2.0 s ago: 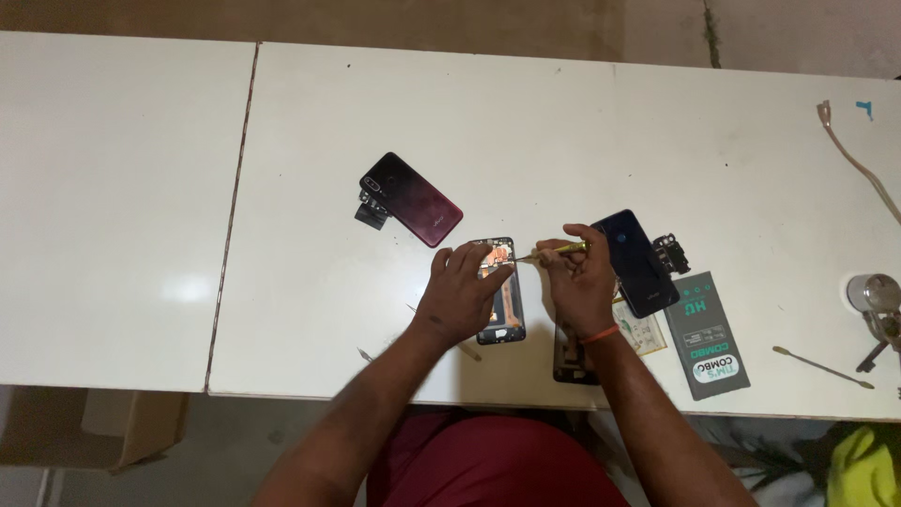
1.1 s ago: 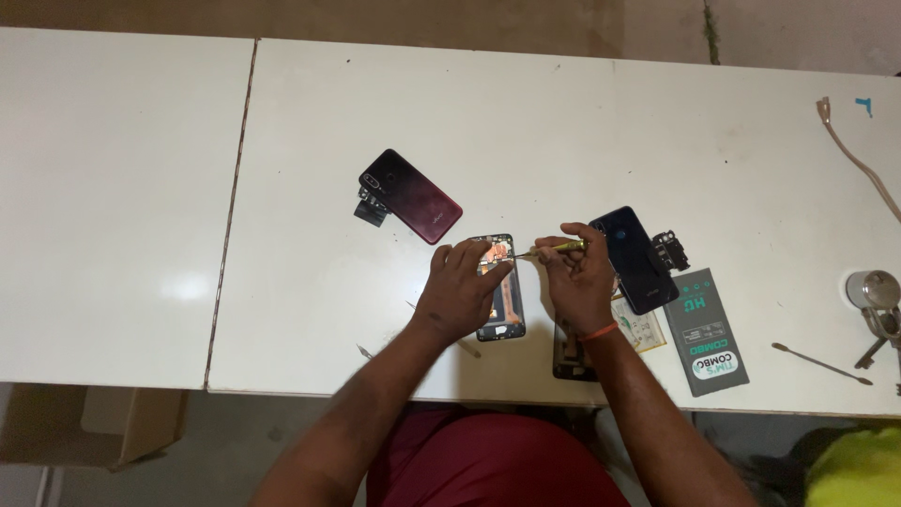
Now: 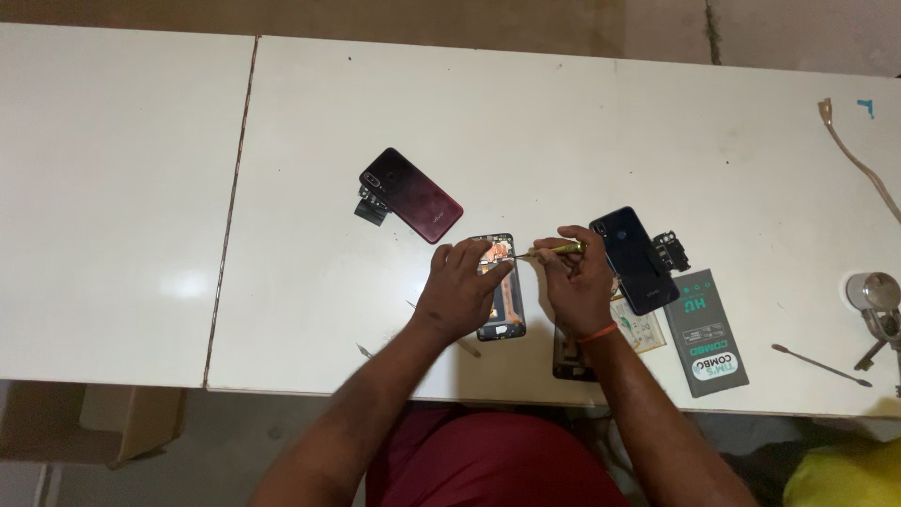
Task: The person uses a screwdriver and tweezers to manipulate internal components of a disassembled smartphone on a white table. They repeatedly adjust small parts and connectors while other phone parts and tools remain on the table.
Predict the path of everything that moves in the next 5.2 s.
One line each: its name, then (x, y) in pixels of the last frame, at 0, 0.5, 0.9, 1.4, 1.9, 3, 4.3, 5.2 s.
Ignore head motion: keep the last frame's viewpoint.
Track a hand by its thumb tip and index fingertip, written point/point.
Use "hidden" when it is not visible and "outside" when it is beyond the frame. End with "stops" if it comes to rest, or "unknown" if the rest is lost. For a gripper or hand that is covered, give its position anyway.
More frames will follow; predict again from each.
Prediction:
yellow precision screwdriver: (558, 249) (555, 249) (558, 248) (558, 250) (557, 249) (555, 249) (522, 237) hidden
right hand: (544, 253)/(560, 232) (545, 253)/(560, 232) (545, 252)/(561, 231) (545, 254)/(560, 233) (544, 252)/(559, 233) (543, 252)/(557, 233) (513, 248)/(520, 234) (509, 253)/(513, 233)

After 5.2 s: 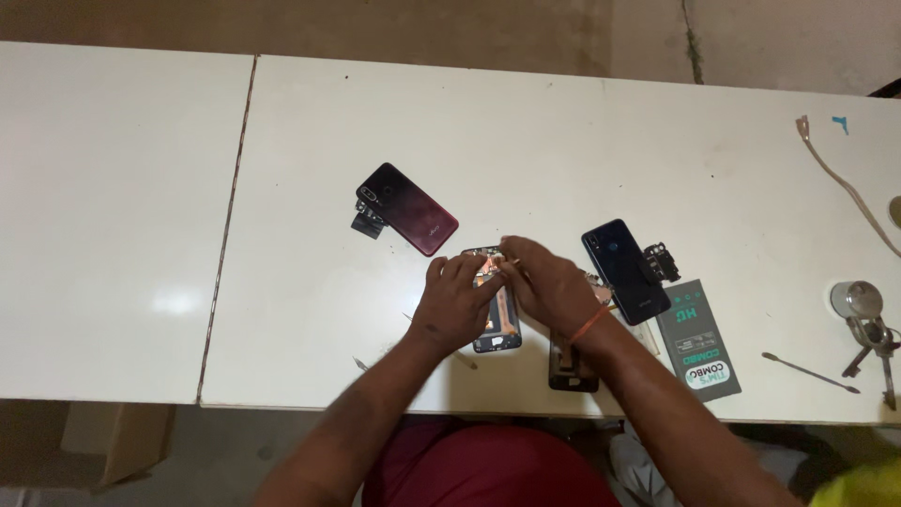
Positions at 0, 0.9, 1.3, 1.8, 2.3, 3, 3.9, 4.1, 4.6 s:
yellow precision screwdriver: hidden (570, 209) (549, 205) (534, 207) (492, 235) (490, 239) (542, 217) (531, 216) (530, 229)
left hand: (485, 297)/(503, 270) (484, 290)/(489, 265) (484, 287)/(479, 258) (484, 284)/(480, 257) (482, 280)/(477, 249) (477, 280)/(476, 250) (482, 285)/(475, 249) stops
right hand: (504, 265)/(507, 245) (554, 215)/(555, 214) (537, 211)/(543, 210) (530, 213)/(540, 206) (490, 244)/(491, 235) (491, 246)/(488, 238) (573, 176)/(548, 194) (559, 189)/(544, 205) (541, 217)/(547, 205)

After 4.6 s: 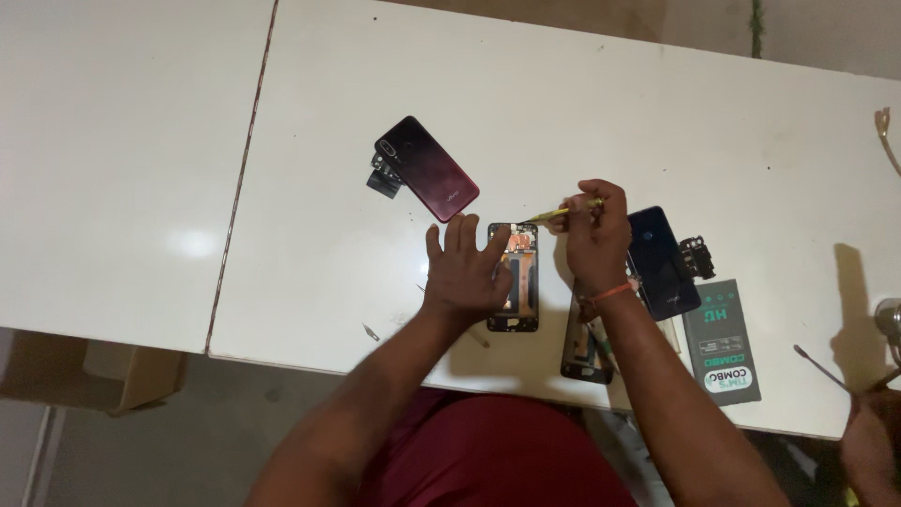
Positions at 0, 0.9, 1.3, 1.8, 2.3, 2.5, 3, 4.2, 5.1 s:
yellow precision screwdriver: (560, 211) (552, 212) (552, 213) (549, 213) (547, 214) (545, 215) (542, 221) (539, 223) (547, 217)
right hand: (574, 199)/(582, 187) (565, 199)/(571, 186) (562, 200)/(569, 188) (559, 203)/(566, 190) (556, 202)/(563, 189) (553, 206)/(561, 191) (552, 216)/(557, 200) (545, 218)/(551, 201) (551, 219)/(546, 203)

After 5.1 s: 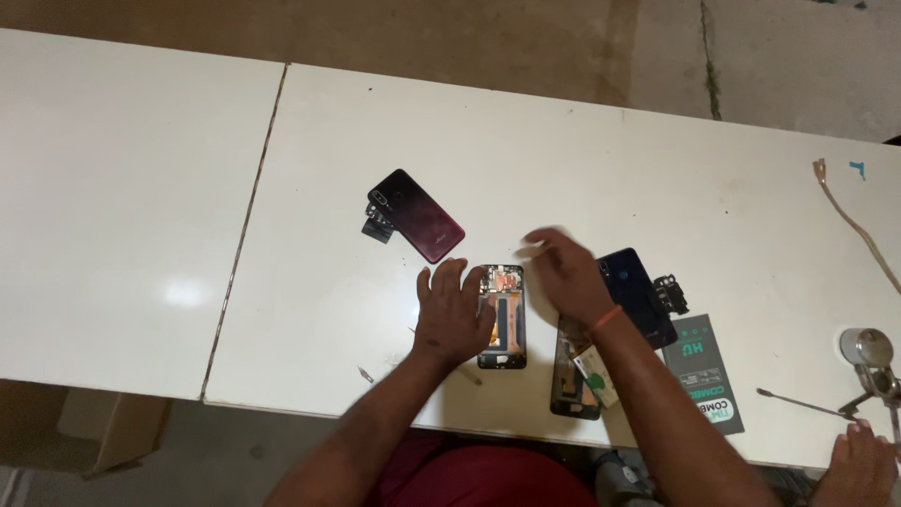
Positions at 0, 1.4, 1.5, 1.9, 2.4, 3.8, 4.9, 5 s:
yellow precision screwdriver: (529, 251) (491, 255) (491, 257) (491, 260) (493, 256) (557, 250) (574, 264) (574, 264)
metal tweezers: (470, 376) (470, 376) (470, 376) (470, 376) (470, 376) (470, 376) (555, 320) (584, 302)
left hand: (488, 304)/(477, 269) (485, 307)/(475, 273) (485, 305)/(474, 273) (485, 305)/(473, 273) (486, 308)/(474, 275) (447, 274)/(444, 260) (501, 323)/(493, 298) (486, 284)/(477, 271)
right hand: (533, 253)/(528, 239) (492, 278)/(496, 268) (491, 277)/(497, 269) (493, 282)/(497, 272) (497, 281)/(496, 265) (553, 257)/(554, 247) (557, 315)/(544, 313) (571, 298)/(568, 289)

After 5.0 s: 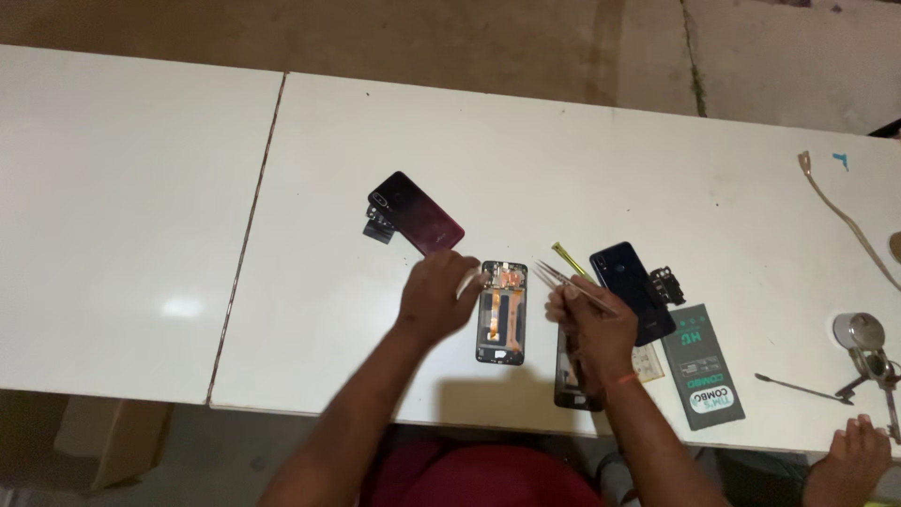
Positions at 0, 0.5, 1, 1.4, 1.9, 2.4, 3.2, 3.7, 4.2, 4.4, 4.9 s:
metal tweezers: (577, 287) (572, 269) (569, 271) (567, 271) (556, 281) (561, 270) (529, 268) (527, 267) (528, 269) stops
right hand: (566, 291)/(563, 283) (565, 268)/(565, 270) (564, 269)/(564, 270) (560, 269)/(564, 270) (550, 283)/(552, 279) (557, 269)/(557, 264) (525, 268)/(533, 261) (521, 269)/(529, 263) (530, 272)/(531, 266) (534, 277)/(535, 270) (531, 280)/(532, 272)

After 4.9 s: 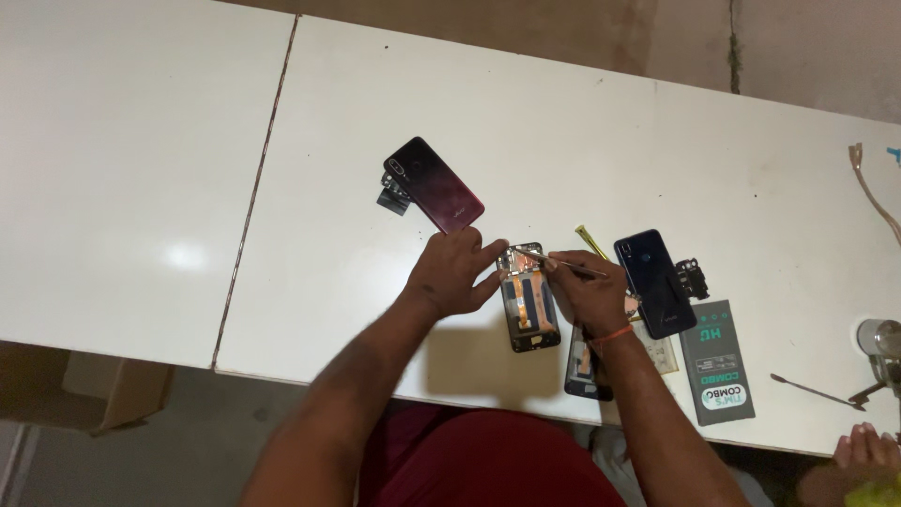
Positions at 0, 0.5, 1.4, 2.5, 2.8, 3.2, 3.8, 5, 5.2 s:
yellow precision screwdriver: (591, 241) (591, 241) (591, 241) (591, 241) (584, 238) (577, 215) (549, 220) stops
metal tweezers: (555, 261) (560, 263) (595, 252) (553, 276) (558, 282) stops
right hand: (550, 265)/(551, 257) (550, 266)/(551, 259) (582, 255)/(587, 242) (551, 296)/(554, 275) (582, 250)/(590, 242) (584, 213)/(600, 192) (554, 221)/(565, 183) (548, 224)/(558, 186) (546, 225)/(557, 185)

